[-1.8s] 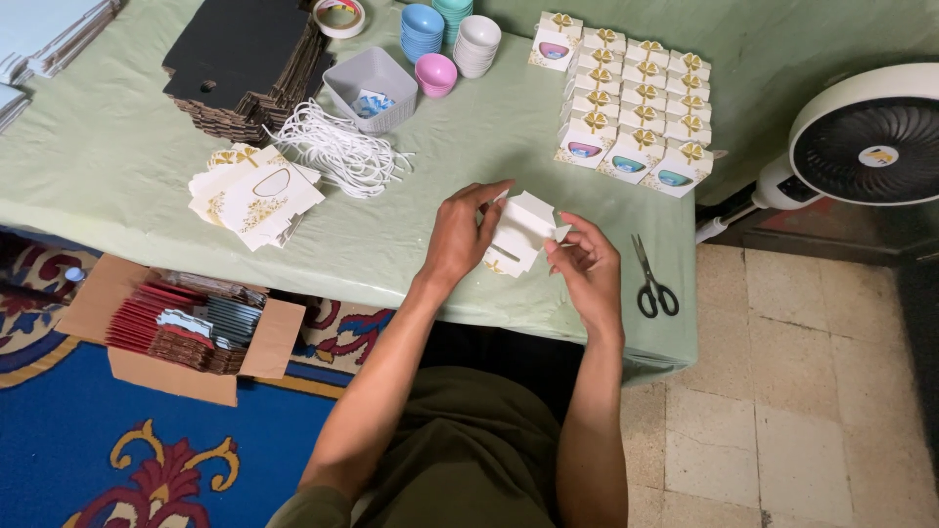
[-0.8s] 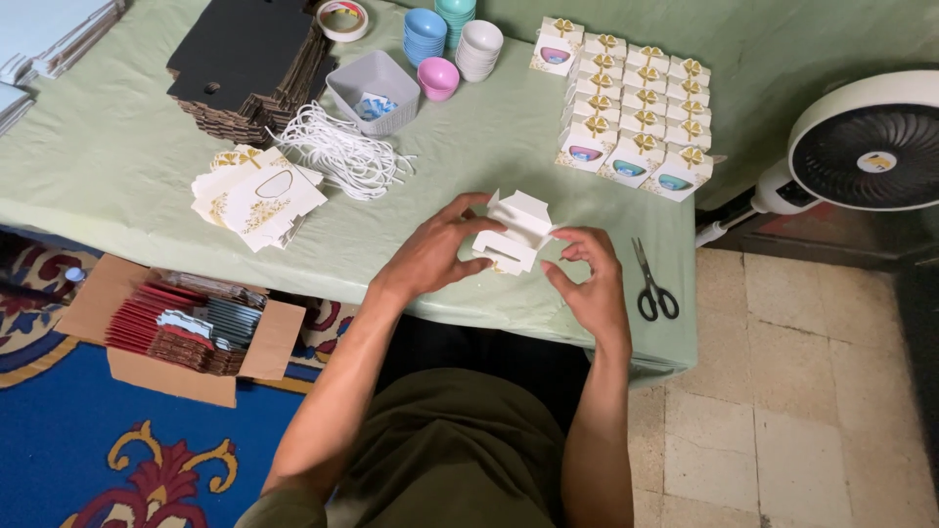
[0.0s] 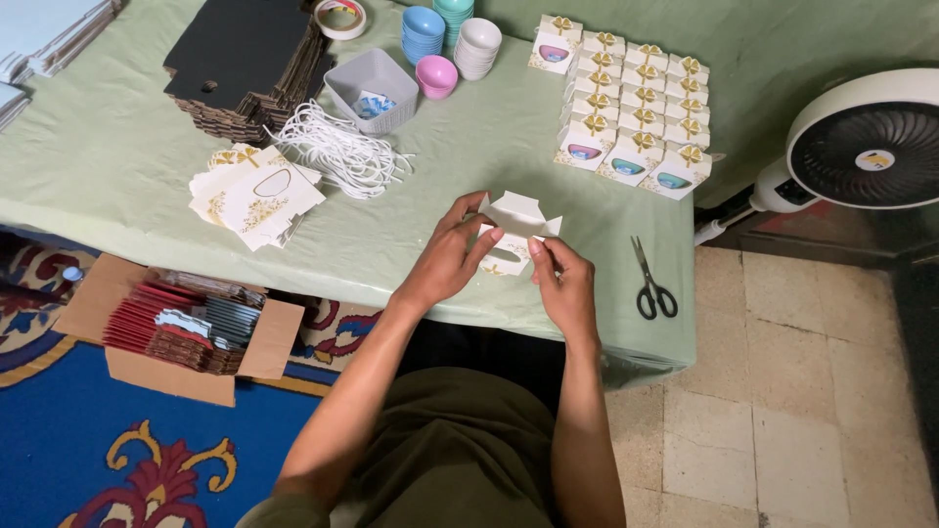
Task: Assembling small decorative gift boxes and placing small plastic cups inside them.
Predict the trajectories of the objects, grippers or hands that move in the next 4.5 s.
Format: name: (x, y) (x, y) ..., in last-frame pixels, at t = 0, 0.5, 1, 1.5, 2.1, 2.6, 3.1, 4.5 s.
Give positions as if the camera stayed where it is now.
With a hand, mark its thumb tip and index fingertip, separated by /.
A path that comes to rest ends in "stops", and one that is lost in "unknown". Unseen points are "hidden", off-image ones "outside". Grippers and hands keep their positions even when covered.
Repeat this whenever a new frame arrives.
left hand: (502, 230)/(498, 235) (506, 227)/(496, 235) (505, 225)/(493, 230) (503, 224)/(492, 223) (504, 226)/(503, 208) (513, 225)/(515, 227) (523, 233)/(512, 231) (524, 230)/(526, 230)
right hand: (536, 244)/(527, 257) (532, 239)/(525, 251) (524, 240)/(543, 221) (505, 252)/(517, 224) (512, 253)/(518, 231) (572, 246)/(573, 218) (559, 234)/(551, 217) (534, 228)/(546, 218)

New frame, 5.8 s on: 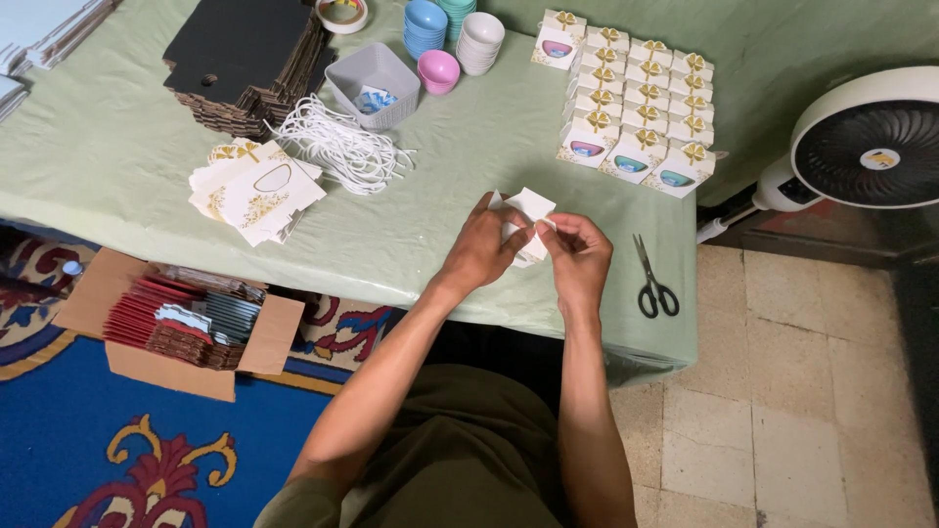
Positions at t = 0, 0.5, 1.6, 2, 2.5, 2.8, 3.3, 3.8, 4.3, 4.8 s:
white and gold paper gift box: (522, 229) (521, 227) (521, 226) (526, 227) (520, 237) (518, 240) (516, 248) stops
left hand: (526, 232)/(532, 232) (525, 232)/(525, 231) (527, 234)/(526, 233) (520, 219)/(520, 202) (514, 218)/(508, 184) (516, 222)/(508, 187) (514, 228)/(507, 219) (519, 243)/(506, 227) (515, 242)/(505, 224) (513, 234)/(506, 220)
right hand: (534, 224)/(546, 215) (539, 225)/(564, 219) (535, 230)/(555, 228) (539, 229)/(560, 229) (535, 241)/(559, 225) (539, 221)/(560, 201) (535, 218)/(533, 210) (532, 229)/(526, 224) (536, 229)/(529, 224) (536, 227)/(522, 222)

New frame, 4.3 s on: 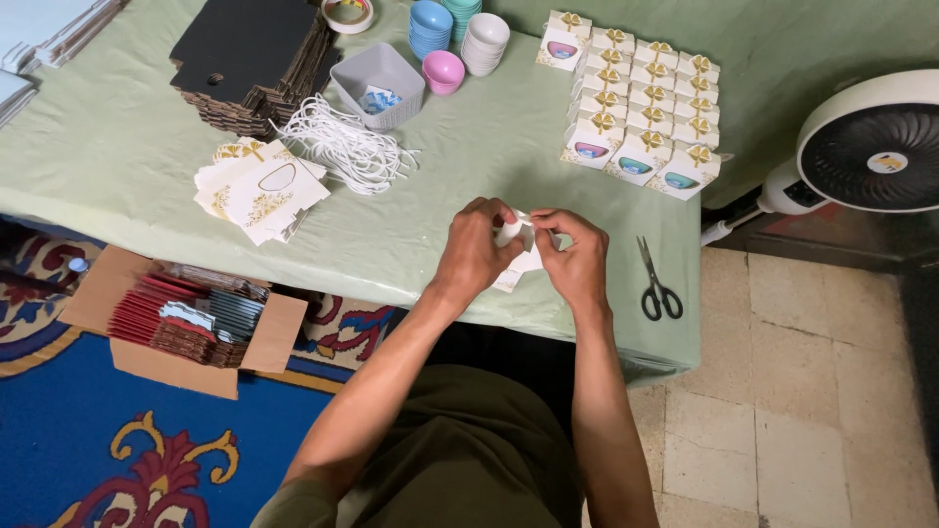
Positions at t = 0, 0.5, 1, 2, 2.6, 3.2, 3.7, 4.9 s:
left hand: (518, 242)/(507, 224) (516, 234)/(509, 220) (515, 229)/(512, 216) (514, 232)/(515, 215) (517, 236)/(513, 207) (517, 240)/(516, 208) (519, 240)/(517, 207) (514, 237)/(506, 198)
right hand: (539, 229)/(532, 224) (539, 227)/(525, 222) (541, 227)/(527, 225) (526, 227)/(530, 213) (522, 225)/(536, 207) (523, 219)/(543, 207) (516, 212)/(537, 203) (545, 211)/(572, 205)

